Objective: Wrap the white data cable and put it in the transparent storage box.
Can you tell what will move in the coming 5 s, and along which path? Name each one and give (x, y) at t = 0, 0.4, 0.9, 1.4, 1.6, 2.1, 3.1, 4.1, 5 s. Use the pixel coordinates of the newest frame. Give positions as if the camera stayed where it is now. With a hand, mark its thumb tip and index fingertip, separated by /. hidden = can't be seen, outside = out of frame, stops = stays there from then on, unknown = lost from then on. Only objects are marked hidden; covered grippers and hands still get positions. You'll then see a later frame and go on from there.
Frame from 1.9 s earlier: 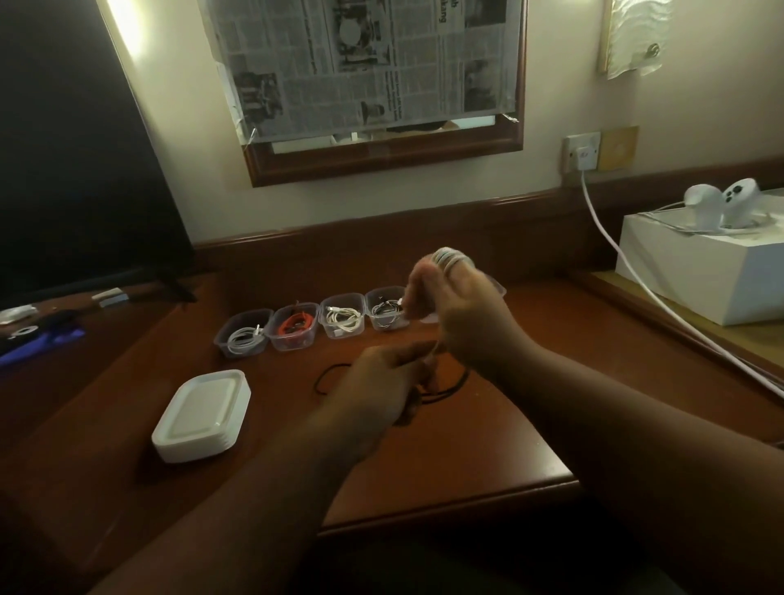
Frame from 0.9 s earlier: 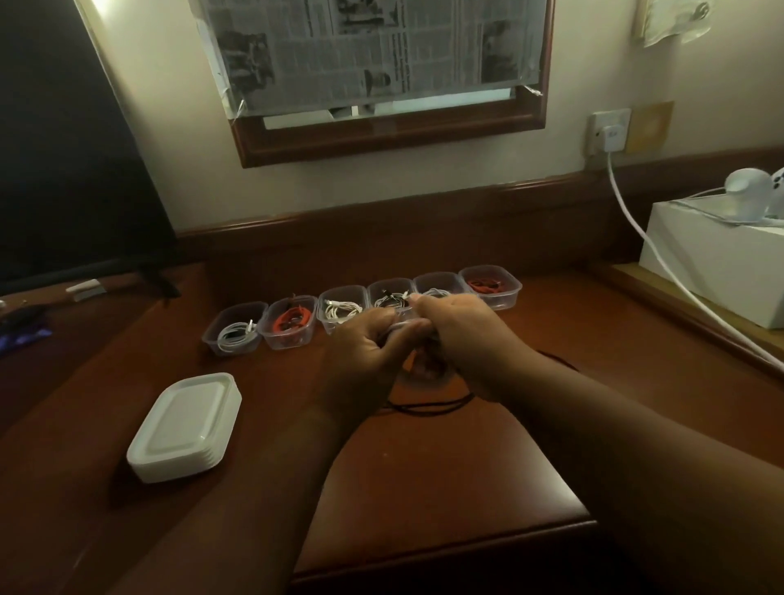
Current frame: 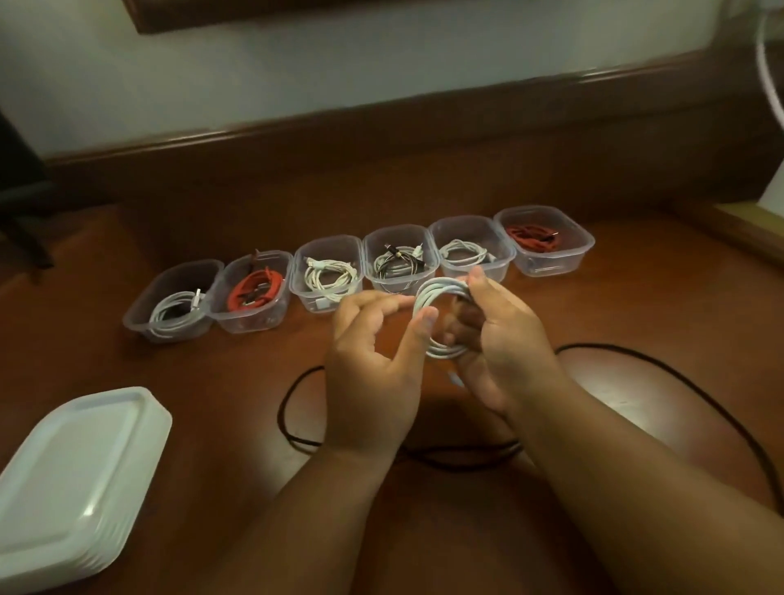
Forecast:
white data cable: (439, 317) (433, 324) (436, 321) (460, 308) (445, 303) (434, 317) (413, 342) (528, 209) (550, 248)
left hand: (426, 308)/(419, 297) (421, 323)/(422, 299) (431, 335)/(422, 318) (432, 330)/(429, 336) (415, 321)/(420, 314) (426, 322)/(423, 304) (393, 320)/(401, 282) (484, 292)/(480, 249) (490, 290)/(482, 249)
right hand: (467, 272)/(434, 285) (450, 272)/(435, 297) (458, 274)/(446, 295) (495, 262)/(464, 277) (480, 266)/(454, 280) (466, 276)/(447, 302) (421, 320)/(426, 334) (545, 198)/(557, 212) (576, 228)/(576, 229)

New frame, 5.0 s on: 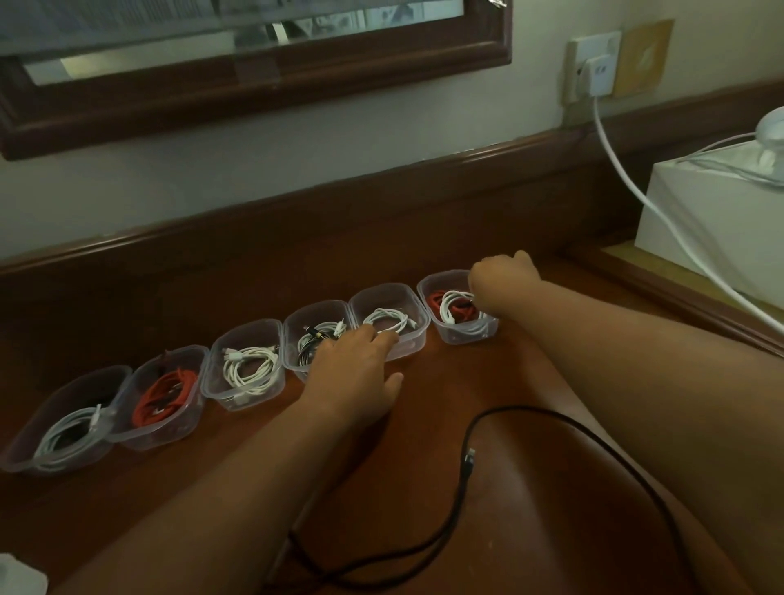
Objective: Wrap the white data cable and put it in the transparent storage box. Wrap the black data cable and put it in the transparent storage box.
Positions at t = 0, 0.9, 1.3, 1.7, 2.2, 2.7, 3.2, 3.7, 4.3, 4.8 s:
white data cable: (463, 310) (481, 272) (484, 301) (485, 309) (508, 339) (486, 323) (479, 360) (476, 333) (458, 303) (472, 318)
black data cable: (451, 528) (451, 528) (451, 528) (451, 528) (451, 528) (451, 528) (451, 528) (451, 528) (451, 528) (462, 433)
clear storage box with red cable: (457, 308) (457, 308) (457, 308) (467, 310) (482, 344) (481, 358) (481, 358) (472, 331) (454, 302) (470, 317)
left hand: (406, 365)/(395, 323) (403, 366)/(395, 324) (405, 366)/(395, 324) (406, 364)/(396, 324) (407, 354)/(394, 330) (405, 348)/(394, 337) (405, 353)/(393, 335) (407, 352)/(395, 334) (414, 370)/(400, 330) (460, 530)/(446, 535)
right hand: (482, 289)/(482, 290) (483, 263)/(473, 274) (456, 290)/(460, 299) (443, 305)/(462, 310) (466, 348)/(473, 339) (483, 294)/(462, 314) (475, 337)/(481, 339) (485, 368)/(471, 350) (472, 333)/(453, 299) (555, 445)/(560, 434)

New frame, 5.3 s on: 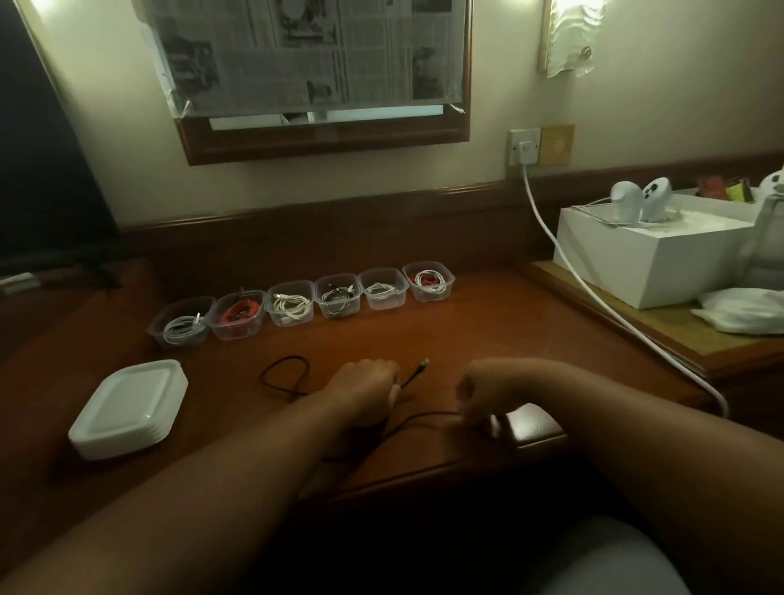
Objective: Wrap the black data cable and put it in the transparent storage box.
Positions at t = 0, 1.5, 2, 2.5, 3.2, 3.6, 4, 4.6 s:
black data cable: (404, 420) (294, 367) (284, 378) (329, 411) (309, 416) (382, 273) (363, 343) (357, 365)
left hand: (400, 384)/(395, 384) (344, 284)/(347, 293) (354, 289)/(350, 301) (378, 312)/(385, 322) (366, 325)/(370, 332) (360, 333)/(370, 341) (358, 320)/(341, 321) (345, 300)/(358, 329)
right hand: (468, 407)/(471, 411) (359, 268)/(388, 310) (360, 287)/(379, 319) (354, 260)/(364, 282) (357, 275)/(375, 305) (415, 217)/(373, 247) (338, 285)/(346, 350) (348, 284)/(342, 326)

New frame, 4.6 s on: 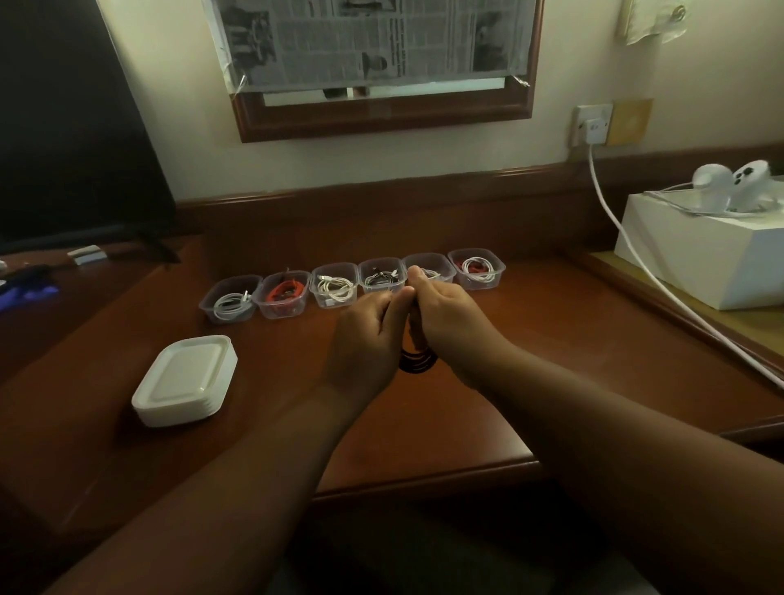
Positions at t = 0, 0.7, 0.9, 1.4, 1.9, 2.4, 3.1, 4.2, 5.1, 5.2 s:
black data cable: (415, 353) (391, 295) (389, 306) (387, 307) (390, 312) (390, 315) (402, 301) (404, 310) (413, 289) (412, 289)
left hand: (407, 285)/(417, 316) (373, 268)/(394, 284) (372, 276)/(395, 291) (374, 271)/(382, 308) (384, 275)/(392, 305) (384, 282)/(379, 308) (386, 282)/(388, 280) (382, 303)/(384, 304) (396, 294)/(412, 293) (407, 297)/(416, 296)
right hand: (409, 267)/(401, 312) (405, 283)/(387, 282) (410, 276)/(385, 293) (404, 286)/(379, 297) (400, 313)/(385, 305) (403, 303)/(385, 301) (409, 283)/(406, 303) (409, 293)/(414, 311) (423, 276)/(416, 292) (425, 279)/(418, 291)

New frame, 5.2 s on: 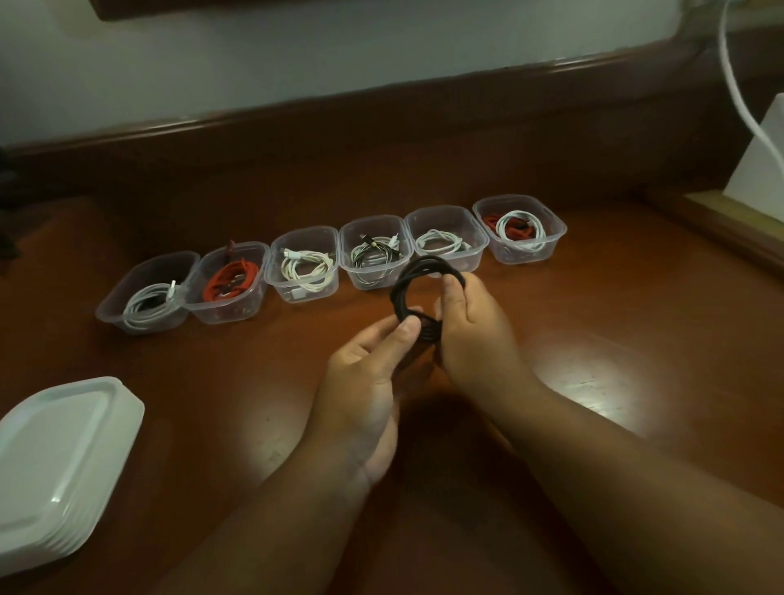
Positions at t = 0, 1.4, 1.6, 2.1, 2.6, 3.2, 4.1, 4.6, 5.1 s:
black data cable: (425, 298) (411, 298) (399, 306) (402, 312) (404, 321) (407, 322) (408, 320) (402, 324) (425, 242)
left hand: (415, 321)/(432, 313) (404, 319)/(393, 301) (405, 327)/(395, 305) (400, 329)/(389, 302) (402, 343)/(413, 305) (406, 342)/(429, 315) (397, 318)/(394, 301) (376, 308)/(379, 303) (398, 225)/(407, 219)
right hand: (446, 273)/(434, 298) (426, 299)/(408, 321) (418, 301)/(401, 324) (422, 300)/(400, 313) (425, 300)/(404, 315) (432, 296)/(407, 303) (414, 310)/(405, 317) (419, 306)/(405, 312) (446, 223)/(445, 219)

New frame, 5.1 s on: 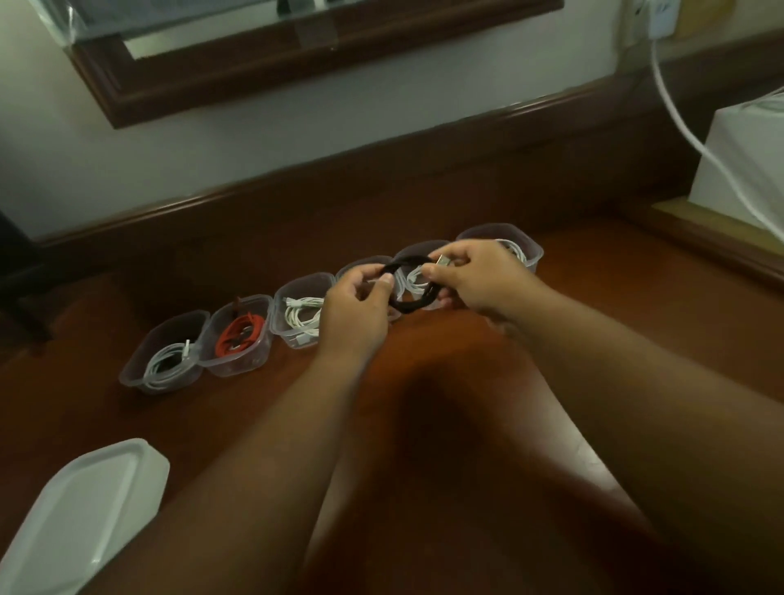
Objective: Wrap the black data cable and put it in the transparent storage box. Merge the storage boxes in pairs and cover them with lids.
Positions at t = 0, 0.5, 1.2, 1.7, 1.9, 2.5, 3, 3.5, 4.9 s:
white data cable: (514, 250) (514, 250) (516, 279) (384, 483) (341, 549) (290, 545) (330, 568) (346, 554) (345, 558)
black data cable: (410, 283) (430, 271) (433, 282) stops
clear storage box with red cable: (506, 244) (506, 244) (517, 278) (369, 504) (334, 567) (331, 558) (336, 566) (337, 557) (310, 560)
white plastic lid: (83, 513) (83, 513) (83, 513) (83, 513) (83, 513) (83, 513) (83, 513) (83, 513) (202, 497)
left hand: (384, 272)/(391, 266) (427, 298)/(425, 279) (444, 353)/(436, 331) outside/(359, 420) outside/(314, 469) outside/(303, 530) outside/(329, 515) (317, 576)/(325, 511) (178, 519)/(175, 510)
right hand: (426, 266)/(425, 262) (429, 265)/(439, 252) (498, 308)/(496, 302) (438, 568)/(394, 529) outside/(348, 536) outside/(354, 470) outside/(354, 472) outside/(357, 473) outside/(367, 452)

